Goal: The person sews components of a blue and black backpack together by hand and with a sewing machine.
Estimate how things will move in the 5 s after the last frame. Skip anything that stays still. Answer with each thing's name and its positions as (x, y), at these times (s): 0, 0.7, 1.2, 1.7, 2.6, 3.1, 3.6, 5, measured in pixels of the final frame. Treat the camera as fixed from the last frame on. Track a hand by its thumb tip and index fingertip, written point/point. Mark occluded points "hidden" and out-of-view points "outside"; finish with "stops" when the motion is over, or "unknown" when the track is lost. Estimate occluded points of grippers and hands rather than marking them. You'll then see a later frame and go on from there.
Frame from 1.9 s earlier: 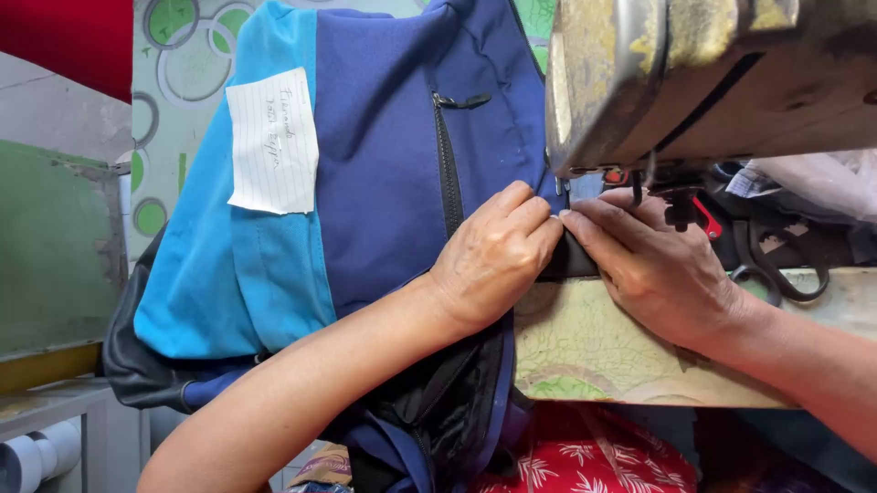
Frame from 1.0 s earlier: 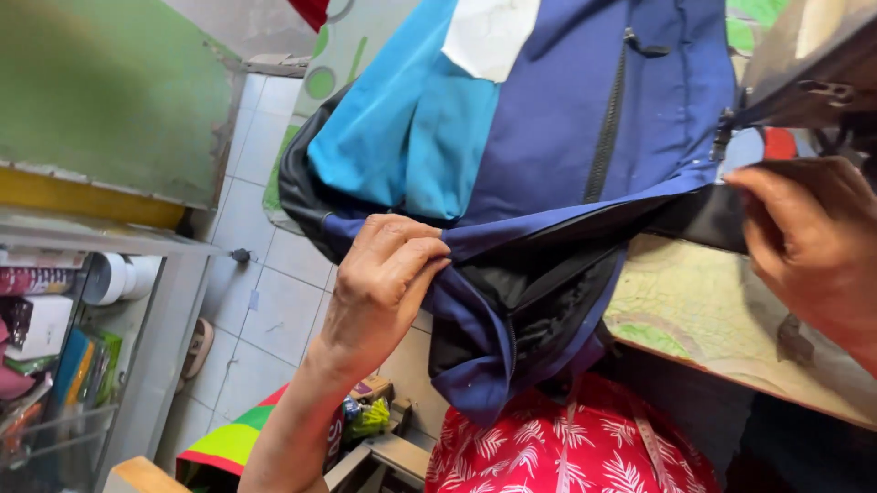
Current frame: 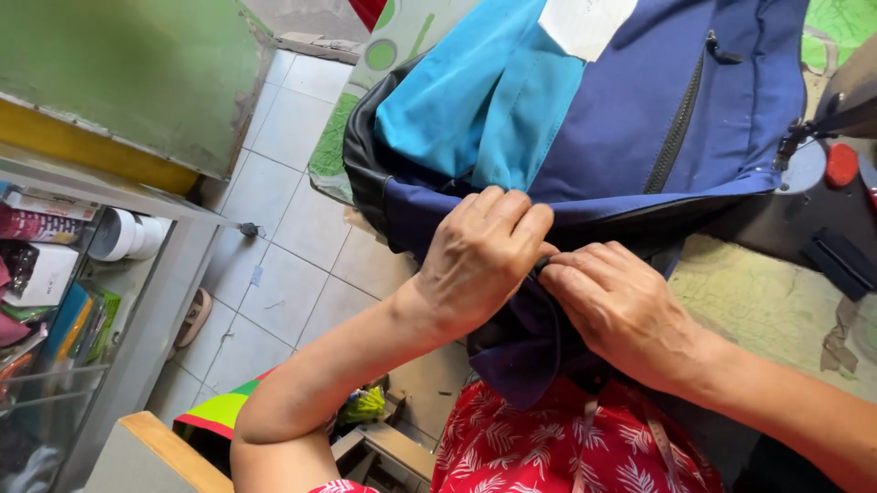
blue and black backpack: (569, 157) (575, 156) (576, 162) (610, 174) (607, 181) (620, 176) (595, 191) (596, 177)
left hand: (563, 236)/(531, 234) (519, 221)/(525, 223) (498, 223)/(539, 227) (556, 294)/(532, 301) (558, 296)/(534, 314) (593, 327)/(566, 333) (554, 316)/(541, 327) (742, 225)/(753, 229)
right hand: (554, 282)/(546, 281) (548, 287)/(540, 270) (552, 289)/(537, 282) (574, 301)/(562, 287) (708, 259)/(678, 240) (755, 241)/(742, 228) (716, 225)/(700, 222) (749, 263)/(742, 272)

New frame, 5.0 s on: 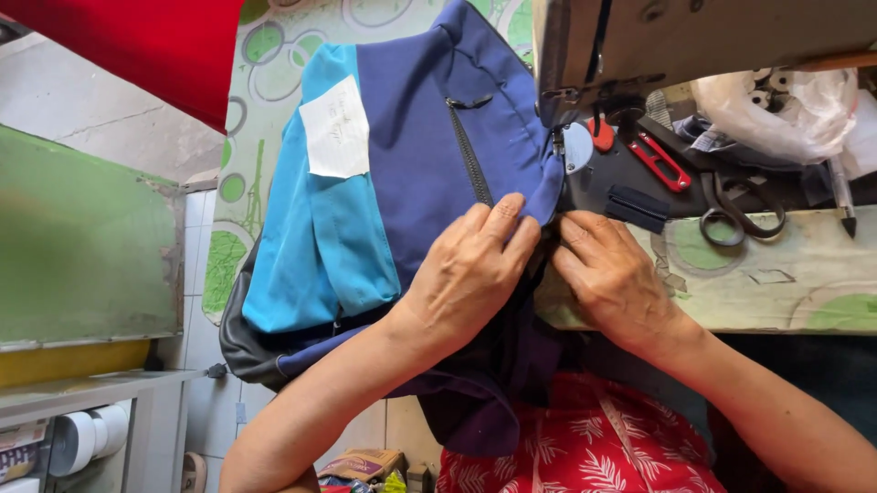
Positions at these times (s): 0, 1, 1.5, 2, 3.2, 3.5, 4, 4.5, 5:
blue and black backpack: (404, 233) (408, 206) (412, 199) (407, 194) (409, 172) stops
left hand: (519, 228)/(529, 227) (550, 202)/(552, 223) (544, 234)/(555, 197) (535, 220)/(541, 200) (523, 193)/(538, 187) (527, 191)/(537, 179) (569, 184)/(540, 168) (543, 176)/(543, 167) (547, 173)/(536, 169)
right hand: (556, 248)/(560, 255) (568, 227)/(566, 232) (590, 232)/(566, 235) (591, 207)/(569, 209) (571, 163)/(559, 172) (564, 166)/(555, 171) (554, 180)/(559, 176) (573, 165)/(560, 168) (560, 165)/(561, 171)

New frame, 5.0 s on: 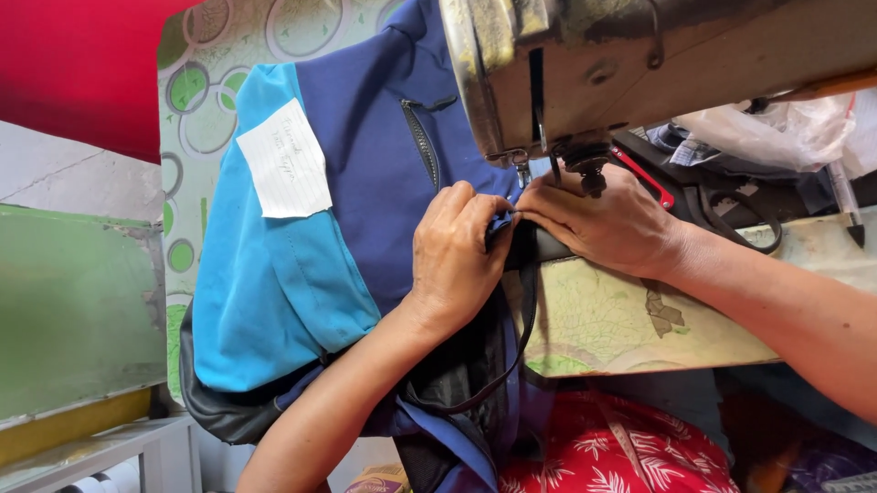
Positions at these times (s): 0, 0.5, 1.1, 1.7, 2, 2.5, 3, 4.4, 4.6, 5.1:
blue and black backpack: (359, 240) (359, 238) (360, 242) (352, 238) (354, 239) (352, 233) (352, 232) (352, 226) stops
left hand: (513, 215)/(499, 214) (510, 222)/(501, 210) (500, 202)/(491, 197) (512, 215)/(517, 221) (511, 218)/(510, 230) (518, 218)/(521, 220) (521, 213)/(519, 225) (522, 216)/(525, 225) stops
right hand: (526, 205)/(528, 212) (559, 195)/(536, 198) (538, 183)/(534, 182) (534, 217)/(536, 223) (569, 217)/(533, 211) (561, 219)/(535, 217) (574, 224)/(538, 214) (579, 231)/(538, 206) (573, 226)/(538, 210) (580, 231)/(542, 206)

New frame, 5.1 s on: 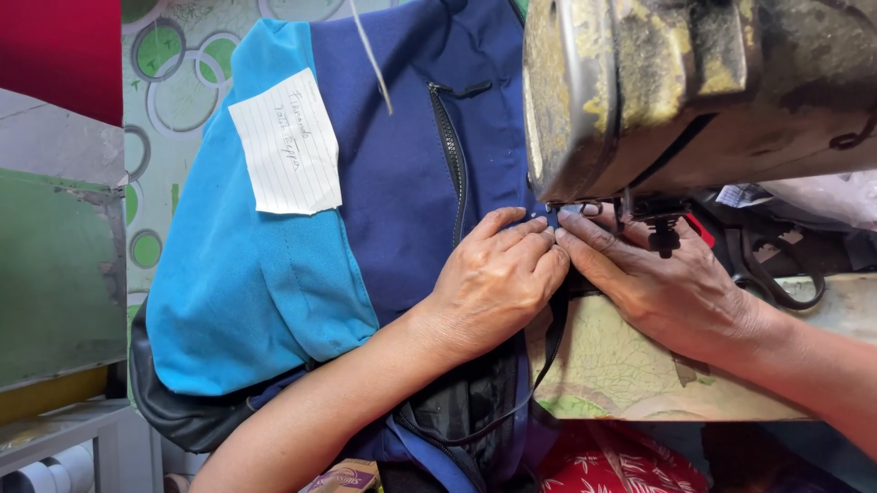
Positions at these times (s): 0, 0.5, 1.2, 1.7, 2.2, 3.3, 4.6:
left hand: (558, 245)/(558, 252) (560, 230)/(551, 254) (550, 234)/(542, 262) (553, 235)/(541, 265) (556, 241)/(545, 267) (554, 220)/(535, 256) (529, 273)/(538, 249)
right hand: (608, 264)/(569, 233) (617, 252)/(568, 221) (608, 262)/(571, 250) (605, 261)/(567, 250) (599, 260)/(568, 246) (611, 247)/(564, 224) (564, 231)/(561, 235)

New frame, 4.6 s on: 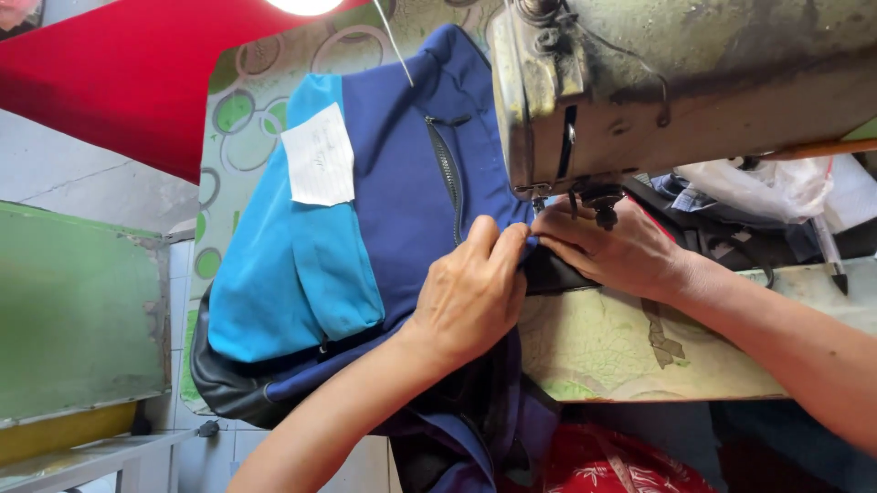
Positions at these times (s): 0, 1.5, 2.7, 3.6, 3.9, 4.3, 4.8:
left hand: (513, 261)/(517, 237) (515, 237)/(511, 229) (518, 233)/(513, 244) (528, 245)/(526, 248) (529, 242)/(527, 248) (522, 235)/(512, 257) (531, 228)/(516, 255)
right hand: (542, 231)/(541, 235) (537, 234)/(539, 235) (552, 263)/(533, 260) (557, 273)/(539, 258) (561, 267)/(543, 256) (566, 263)/(544, 242) (573, 267)/(544, 243)

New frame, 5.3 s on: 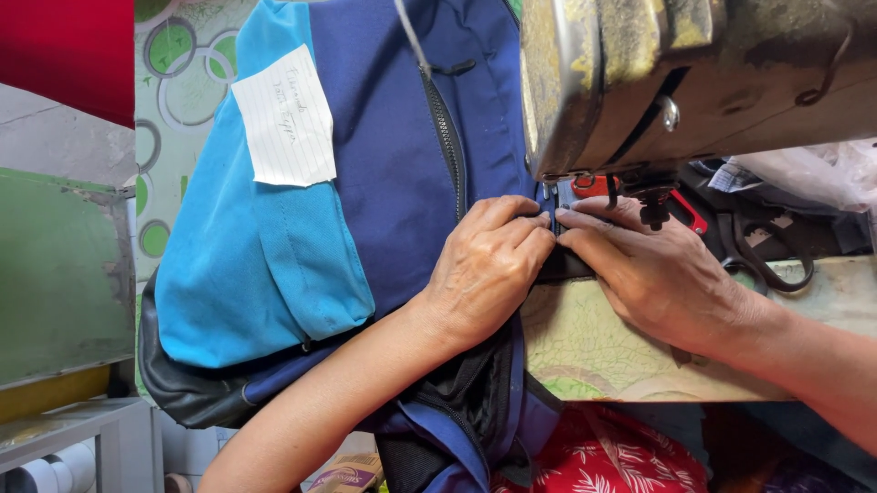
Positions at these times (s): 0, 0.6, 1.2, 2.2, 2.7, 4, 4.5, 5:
left hand: (549, 229)/(538, 248) (545, 222)/(532, 254) (532, 211)/(530, 239) (535, 215)/(530, 219) (526, 221)/(524, 228) (529, 229)/(523, 253) (525, 221)/(524, 251) (526, 215)/(519, 239)
right hand: (599, 246)/(565, 240) (597, 241)/(558, 226) (601, 233)/(553, 209) (555, 281)/(530, 262) (556, 278)/(539, 261) (565, 267)/(545, 246) (570, 256)/(549, 241) (572, 252)/(543, 234)

